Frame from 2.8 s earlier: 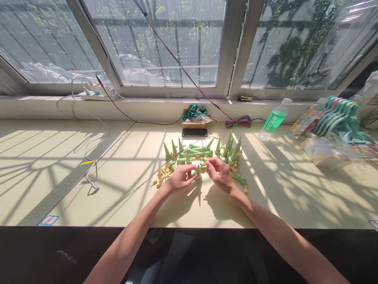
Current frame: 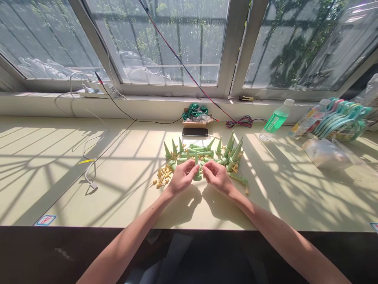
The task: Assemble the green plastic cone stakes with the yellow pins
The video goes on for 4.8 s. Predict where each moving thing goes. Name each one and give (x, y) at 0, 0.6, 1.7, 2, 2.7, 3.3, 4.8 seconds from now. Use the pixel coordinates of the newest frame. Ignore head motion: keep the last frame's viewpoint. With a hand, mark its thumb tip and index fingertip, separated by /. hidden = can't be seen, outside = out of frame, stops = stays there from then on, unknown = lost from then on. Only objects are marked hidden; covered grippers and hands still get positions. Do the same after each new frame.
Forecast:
left hand: (201, 166)/(196, 172) (198, 161)/(196, 168) (198, 166)/(200, 162) (195, 160)/(196, 161) (201, 168)/(200, 162) (201, 169)/(200, 158) (200, 167)/(199, 162)
right hand: (203, 168)/(204, 172) (202, 170)/(197, 165) (204, 166)/(206, 173) (208, 163)/(206, 167) (205, 165)/(206, 171) (208, 162)/(210, 172) (209, 161)/(210, 170)

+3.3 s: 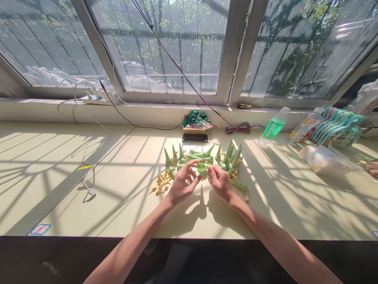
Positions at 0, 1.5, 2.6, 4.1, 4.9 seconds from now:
left hand: (201, 175)/(200, 164) (201, 173)/(199, 168) (203, 177)/(205, 170) (201, 173)/(200, 170) (205, 177)/(199, 179)

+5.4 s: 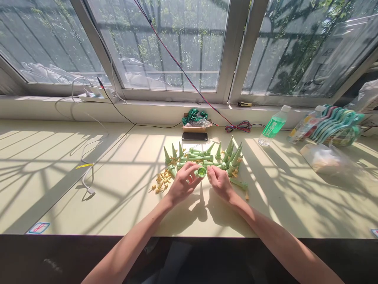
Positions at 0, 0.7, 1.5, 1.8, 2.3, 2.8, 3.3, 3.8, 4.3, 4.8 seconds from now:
left hand: (203, 177)/(205, 171) (200, 169)/(199, 176) (202, 177)/(204, 170) (200, 169)/(198, 173) (203, 174)/(198, 177) (203, 177)/(204, 171) (197, 165)/(199, 178) (204, 175)/(201, 179) (203, 177)/(205, 171) (201, 170)/(197, 180)

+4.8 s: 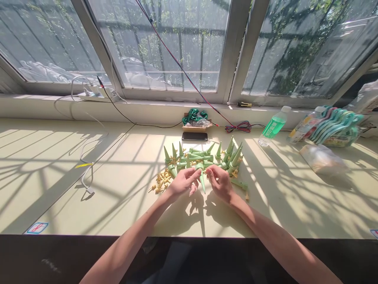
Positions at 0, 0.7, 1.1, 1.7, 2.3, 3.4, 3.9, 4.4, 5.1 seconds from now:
left hand: (201, 170)/(197, 180) (203, 177)/(205, 170) (197, 166)/(198, 176) (205, 179)/(203, 173) (201, 170)/(199, 171) (200, 169)/(199, 173) (203, 175)/(202, 177) (203, 175)/(203, 169) (202, 170)/(199, 184)
right hand: (208, 169)/(207, 177) (208, 168)/(214, 180) (209, 167)/(209, 177) (208, 169)/(212, 180) (211, 166)/(211, 176) (210, 167)/(212, 178) (208, 169)/(212, 179) (209, 167)/(211, 178) (208, 170)/(208, 179)

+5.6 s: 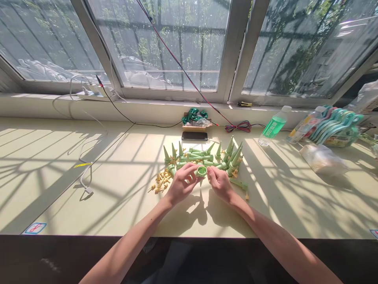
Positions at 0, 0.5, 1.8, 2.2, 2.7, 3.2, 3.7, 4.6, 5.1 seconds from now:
left hand: (204, 178)/(205, 171) (197, 165)/(199, 179) (198, 165)/(199, 183) (200, 169)/(200, 181) (200, 168)/(200, 180) (202, 171)/(200, 180) (204, 177)/(200, 171) (200, 167)/(200, 184) (206, 180)/(204, 169)

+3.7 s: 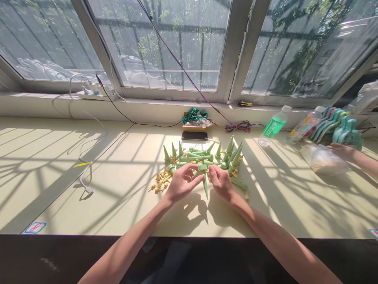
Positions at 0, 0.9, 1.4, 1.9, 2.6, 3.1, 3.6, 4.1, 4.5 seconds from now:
green plastic cone stake: (204, 177) (201, 172) (204, 168) (202, 170) (202, 176) (201, 170) (200, 174) (201, 169) (202, 168)
left hand: (204, 177)/(200, 171) (200, 167)/(200, 184) (206, 180)/(204, 169) (200, 167)/(200, 186) (203, 174)/(199, 182) (205, 178)/(201, 169) (198, 166)/(201, 185) (205, 178)/(203, 175) (202, 172)/(200, 172)

